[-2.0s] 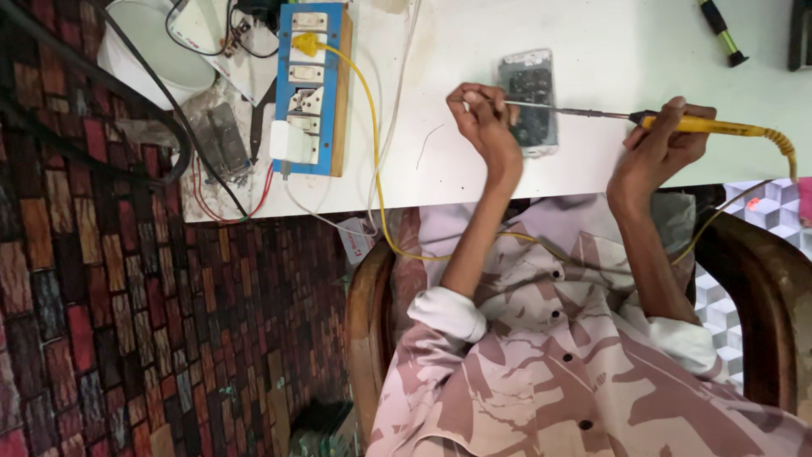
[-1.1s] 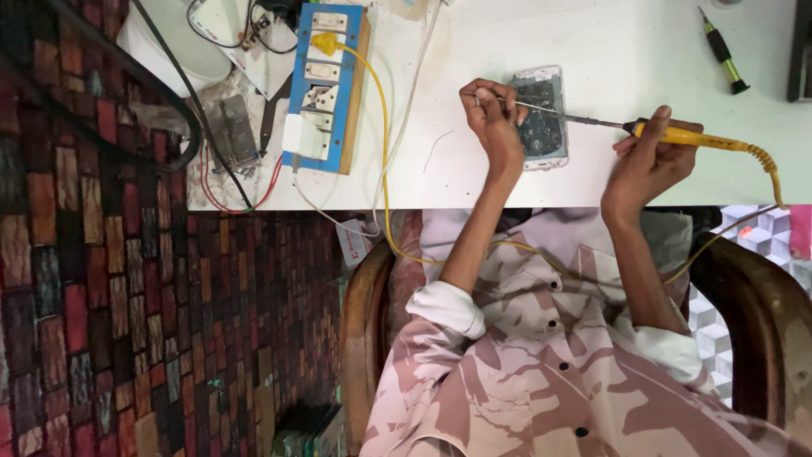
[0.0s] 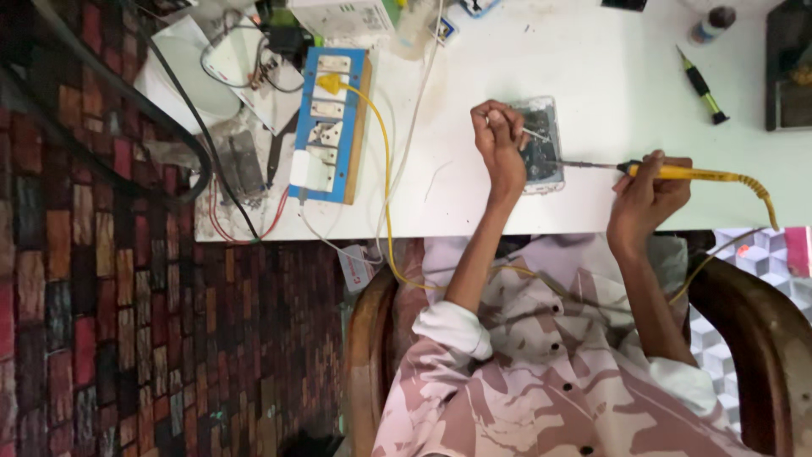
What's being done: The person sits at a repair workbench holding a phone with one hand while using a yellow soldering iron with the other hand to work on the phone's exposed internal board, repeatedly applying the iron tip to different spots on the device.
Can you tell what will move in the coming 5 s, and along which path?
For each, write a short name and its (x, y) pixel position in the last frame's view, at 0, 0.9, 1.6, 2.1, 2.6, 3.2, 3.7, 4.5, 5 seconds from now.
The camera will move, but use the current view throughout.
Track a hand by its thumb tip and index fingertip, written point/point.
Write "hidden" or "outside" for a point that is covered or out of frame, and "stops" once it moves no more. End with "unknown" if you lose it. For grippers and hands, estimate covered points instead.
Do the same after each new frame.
thin metal tweezers: (521, 129) (511, 130) (506, 137) (506, 136) (508, 132) (518, 133) (514, 130) (507, 137) (505, 136)
left hand: (492, 108)/(504, 109) (492, 114)/(499, 108) (480, 123)/(490, 125) (480, 119)/(491, 118) (471, 114)/(483, 114) (498, 119)/(492, 103) (502, 119)/(498, 95) (491, 124)/(490, 110) (493, 123)/(491, 108)
right hand: (657, 151)/(646, 165) (661, 160)/(655, 173) (678, 152)/(669, 164) (670, 149)/(659, 164) (660, 141)/(649, 157) (660, 145)/(650, 160) (659, 145)/(651, 161) (657, 147)/(646, 160) (669, 151)/(656, 164)

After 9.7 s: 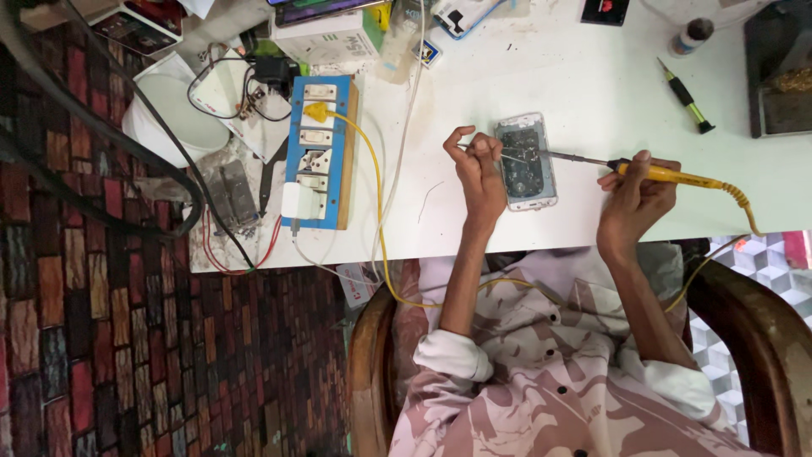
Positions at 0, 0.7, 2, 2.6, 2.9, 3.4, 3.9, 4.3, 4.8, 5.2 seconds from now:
thin metal tweezers: (496, 154) (500, 154) (500, 153) (479, 149) (481, 144) (483, 145) (492, 150) (491, 151) (499, 148) (502, 148)
left hand: (481, 139)/(476, 130) (488, 149)/(482, 145) (494, 144)/(484, 127) (466, 135)/(468, 129) (475, 132)/(479, 129) (466, 127)/(478, 128) (472, 131)/(492, 129) (464, 136)/(474, 124) (457, 139)/(469, 130) (476, 133)/(473, 117)

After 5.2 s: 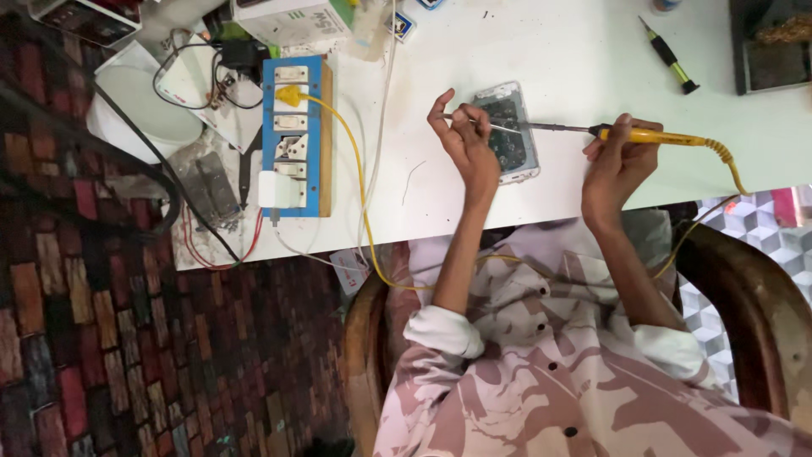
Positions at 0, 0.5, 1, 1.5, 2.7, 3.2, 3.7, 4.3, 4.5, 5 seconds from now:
yellow soldering iron: (632, 135) (632, 135) (631, 138) (633, 137) (613, 160) (612, 161) (629, 141) (635, 133) stops
left hand: (457, 109)/(454, 92) (458, 104)/(450, 83) (460, 107)/(458, 93) (470, 113)/(462, 96) (475, 114)/(469, 101) (475, 112)/(469, 100) (473, 110)/(467, 107) (469, 116)/(463, 115) stops
right hand: (624, 118)/(618, 127) (628, 118)/(622, 127) (627, 121)/(620, 128) (630, 121)/(626, 129) (599, 149)/(607, 155) (600, 149)/(611, 155) (624, 125)/(623, 138) (630, 119)/(633, 130) (628, 120)/(630, 129) (633, 115)/(629, 125)

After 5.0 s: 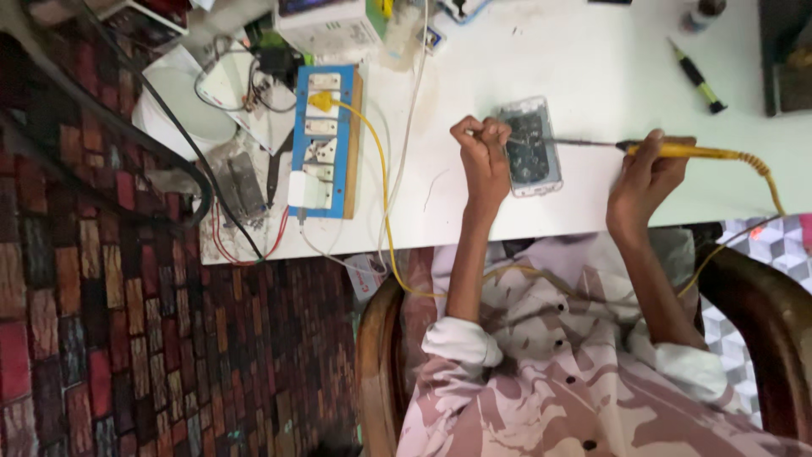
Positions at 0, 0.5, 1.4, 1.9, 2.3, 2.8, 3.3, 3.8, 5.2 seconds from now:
left hand: (490, 125)/(480, 128) (488, 126)/(481, 131) (487, 129)/(479, 135) (487, 134)/(479, 134) (490, 137)/(483, 138) (491, 144)/(483, 144) (488, 146)/(479, 147) (486, 141)/(476, 143) (482, 130)/(473, 137)

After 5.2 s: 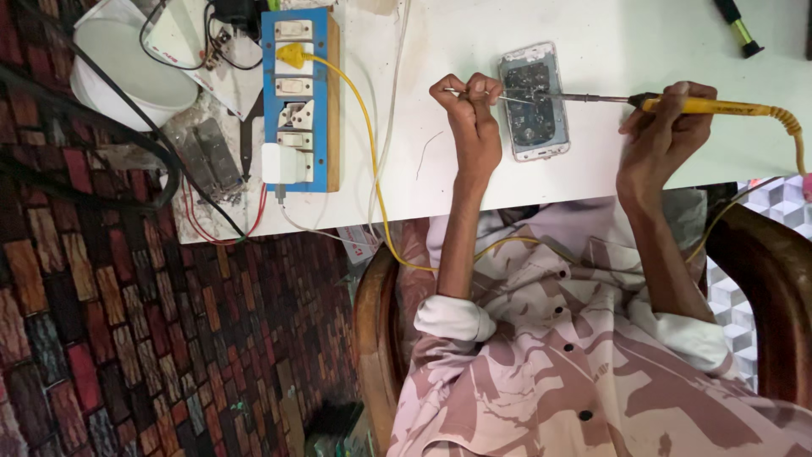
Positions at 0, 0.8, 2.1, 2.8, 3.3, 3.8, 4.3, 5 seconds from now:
yellow soldering iron: (676, 104) (671, 103) (670, 110) (660, 113) (657, 116) (647, 136) (658, 132) (678, 110)
right hand: (683, 85)/(665, 103) (676, 87)/(660, 101) (677, 93)/(665, 98) (661, 97)/(651, 107) (654, 96)/(654, 106) (634, 118)/(642, 130) (648, 113)/(655, 121) (685, 96)/(669, 100)

